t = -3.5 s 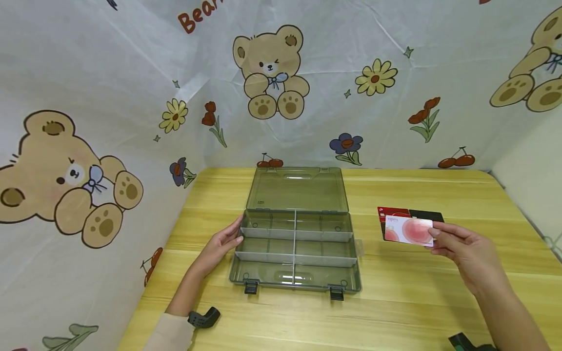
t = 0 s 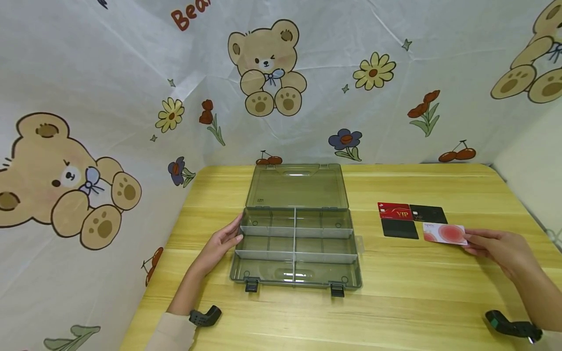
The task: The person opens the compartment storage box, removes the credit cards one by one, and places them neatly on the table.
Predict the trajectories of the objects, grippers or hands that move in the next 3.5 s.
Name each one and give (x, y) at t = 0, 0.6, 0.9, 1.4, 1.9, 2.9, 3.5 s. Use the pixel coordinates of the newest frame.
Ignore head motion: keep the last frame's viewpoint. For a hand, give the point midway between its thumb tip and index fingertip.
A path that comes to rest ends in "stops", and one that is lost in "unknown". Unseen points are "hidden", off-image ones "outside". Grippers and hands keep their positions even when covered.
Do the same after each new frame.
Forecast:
right hand: (470, 235) (466, 236) (464, 236) (462, 234) (462, 232) (466, 229) (466, 208)

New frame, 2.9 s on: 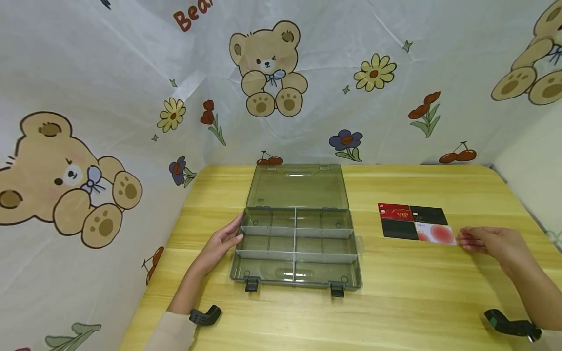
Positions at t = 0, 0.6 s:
left hand: (245, 226) (236, 208)
right hand: (466, 230) (466, 209)

